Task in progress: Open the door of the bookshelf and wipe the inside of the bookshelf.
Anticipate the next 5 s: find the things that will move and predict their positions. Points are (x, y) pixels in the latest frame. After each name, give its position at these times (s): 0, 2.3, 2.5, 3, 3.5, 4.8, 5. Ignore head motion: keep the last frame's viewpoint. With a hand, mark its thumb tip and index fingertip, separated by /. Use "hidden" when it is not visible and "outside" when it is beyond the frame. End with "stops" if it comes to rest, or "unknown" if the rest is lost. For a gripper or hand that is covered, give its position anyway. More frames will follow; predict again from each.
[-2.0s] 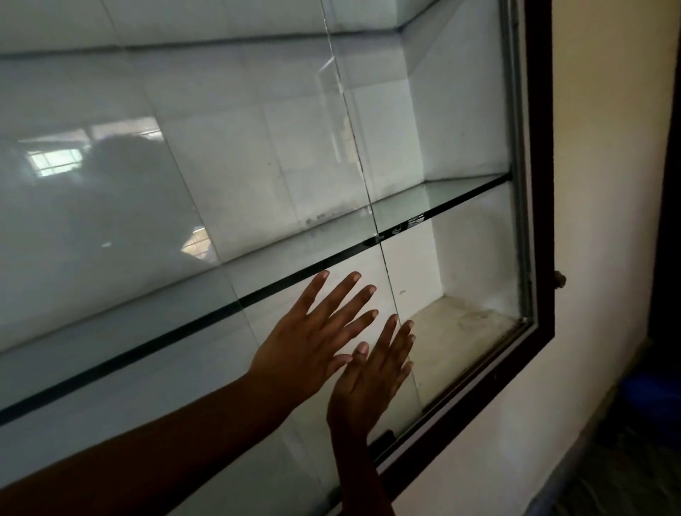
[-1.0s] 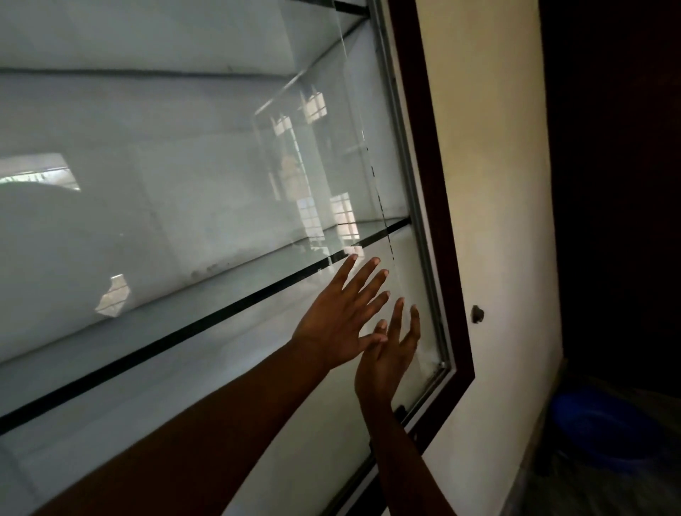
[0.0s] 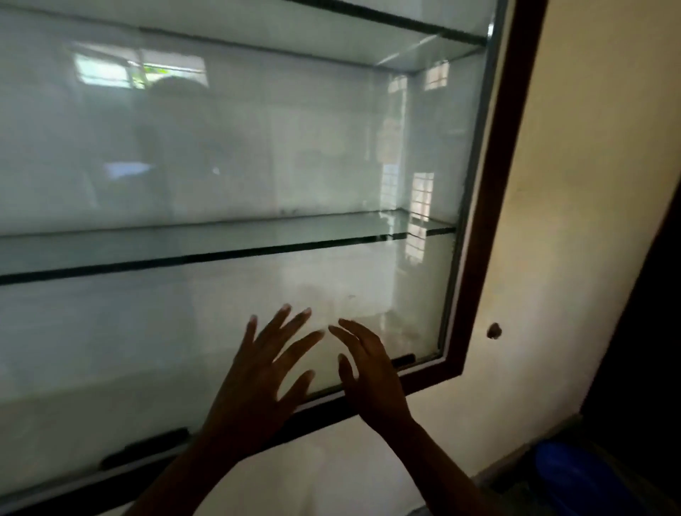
sliding glass door panel: (75, 202) outside outside outside outside hidden hidden
left hand: (312, 364)/(316, 323) outside outside outside outside outside unknown
right hand: (340, 351)/(333, 324) outside outside outside outside outside outside

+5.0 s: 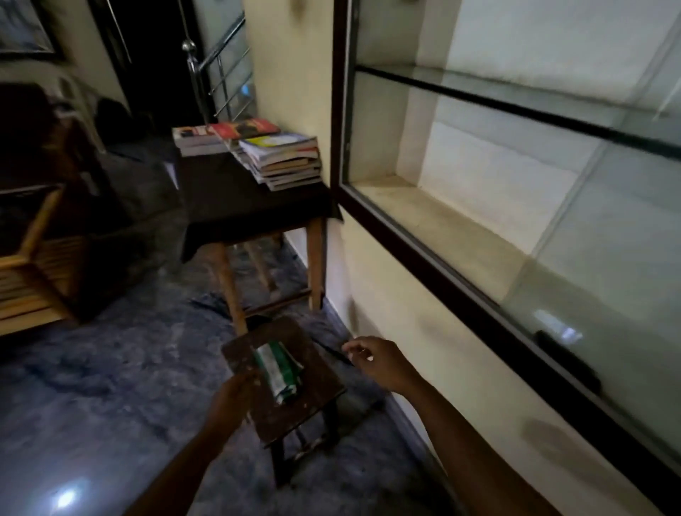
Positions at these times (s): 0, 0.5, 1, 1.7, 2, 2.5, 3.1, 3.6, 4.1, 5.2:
green and white striped cloth: (278, 371) (271, 360) (278, 358) (389, 102) outside (491, 78) (499, 75) (499, 75) (499, 75) (495, 26)
small brown wooden stool: (283, 381) (265, 363) (262, 351) hidden hidden hidden hidden hidden hidden hidden
left hand: (252, 392)/(261, 379) (222, 355)/(227, 355) (230, 326)/(235, 327) (322, 79)/(348, 58) (379, 56)/(395, 30) (399, 95)/(416, 55) (411, 88)/(428, 48) (420, 78)/(434, 70) (413, 85)/(433, 73) outside
right hand: (352, 357)/(345, 351) (285, 359)/(301, 357) (272, 357)/(288, 364) (387, 92)/(401, 64) (473, 5)/outside (457, 125)/(468, 93) (440, 102)/(449, 71) (473, 104)/(458, 76) (455, 118)/(450, 84) (488, 18)/(498, 10)

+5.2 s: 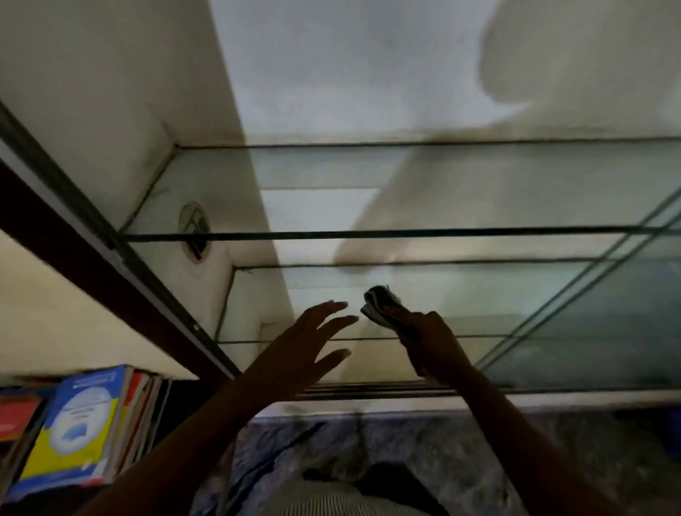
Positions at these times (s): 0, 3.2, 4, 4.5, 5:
green and white striped cloth: (394, 319) outside outside outside outside
left hand: (349, 349)/(356, 316) outside outside unknown
right hand: (400, 331)/(383, 305) outside outside outside outside

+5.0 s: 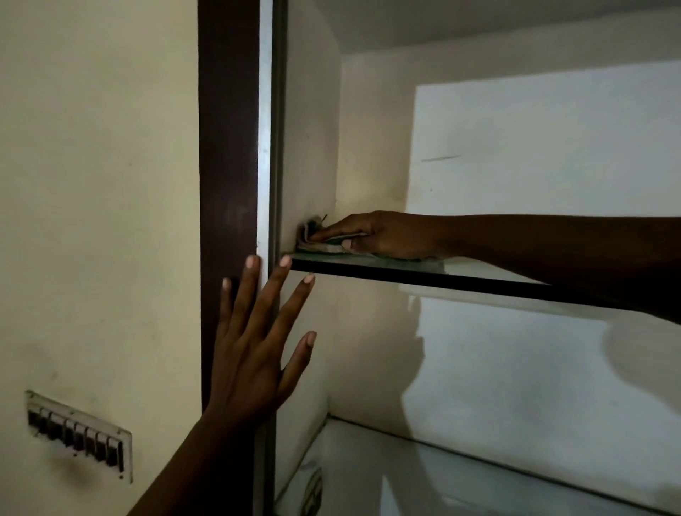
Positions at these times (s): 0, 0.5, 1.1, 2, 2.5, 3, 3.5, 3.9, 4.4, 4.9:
green and white striped cloth: (335, 240) (343, 257) (571, 394) outside outside outside outside outside (381, 429) (334, 494)
left hand: (314, 322)/(305, 263) (306, 341)/(309, 285) (491, 475)/(502, 422) outside outside outside/(556, 499) outside/(505, 483) outside (317, 511)/(330, 492) outside/(315, 507)
right hand: (339, 244)/(311, 233) (379, 272)/(341, 267) (621, 436)/(535, 412) outside outside outside outside outside/(380, 489) (384, 445)/(364, 417) (334, 511)/(299, 481)

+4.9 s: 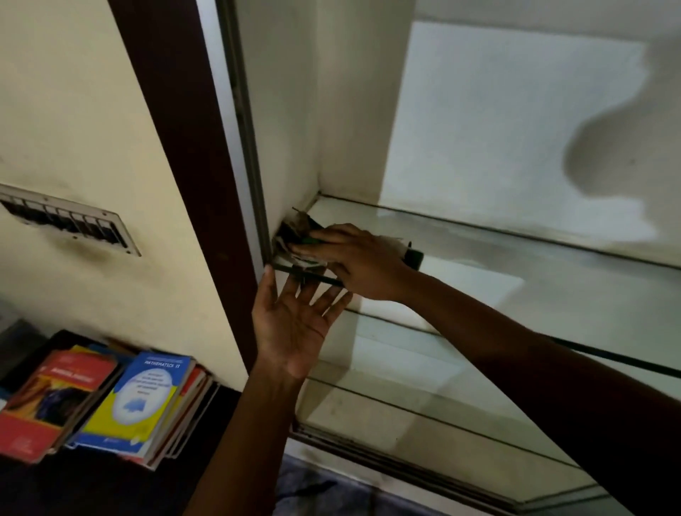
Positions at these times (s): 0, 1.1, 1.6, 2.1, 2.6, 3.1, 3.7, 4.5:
green and white striped cloth: (330, 247) (571, 370) (646, 424) (513, 389) (449, 366) (406, 363) (344, 313) (401, 405)
left hand: (279, 267)/(313, 257) (461, 394)/(456, 369) (458, 402)/(454, 370) (459, 401)/(453, 367) (365, 391)/(364, 384) (332, 379)/(340, 370) (313, 375)/(340, 369) (314, 375)/(340, 370)
right hand: (330, 259)/(296, 239) (569, 384)/(561, 356) (614, 407)/(647, 402) (488, 384)/(502, 353) (458, 374)/(450, 350) (399, 377)/(388, 343) (356, 329)/(335, 316) (396, 416)/(373, 411)

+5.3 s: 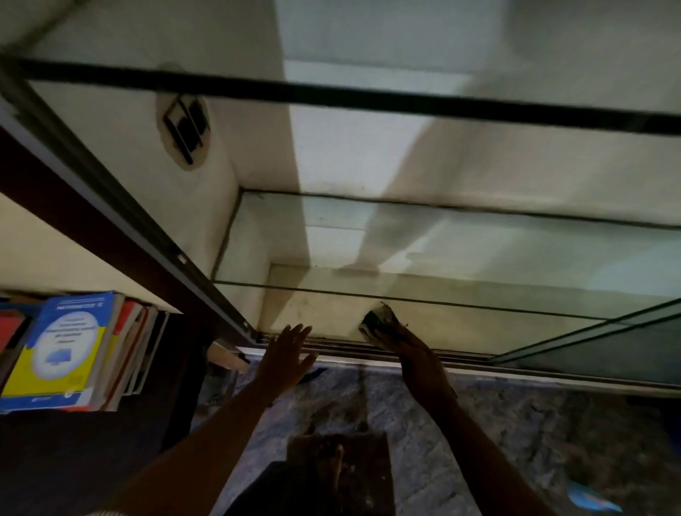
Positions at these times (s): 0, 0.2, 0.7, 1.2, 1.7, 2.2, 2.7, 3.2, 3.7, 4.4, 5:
green and white striped cloth: (385, 330) (363, 317) (338, 313) (375, 355) (468, 319) (547, 315) (479, 301) (456, 299) (387, 300) (356, 281) (282, 315)
left hand: (317, 352)/(307, 323) (324, 343)/(311, 343) (318, 354)/(315, 322) (318, 367)/(312, 326) (402, 337)/(416, 308) (402, 332)/(422, 310) (406, 333)/(423, 311) (351, 336)/(370, 306) (328, 341)/(341, 311) (281, 364)/(259, 343) (267, 343)/(236, 329)
right hand: (401, 351)/(381, 325) (373, 327)/(355, 309) (348, 325)/(326, 311) (385, 375)/(367, 353) (469, 339)/(468, 311) (536, 311)/(553, 301) (463, 299)/(468, 279) (450, 308)/(455, 290) (375, 311)/(376, 286) (353, 294)/(345, 276) (284, 324)/(269, 316)

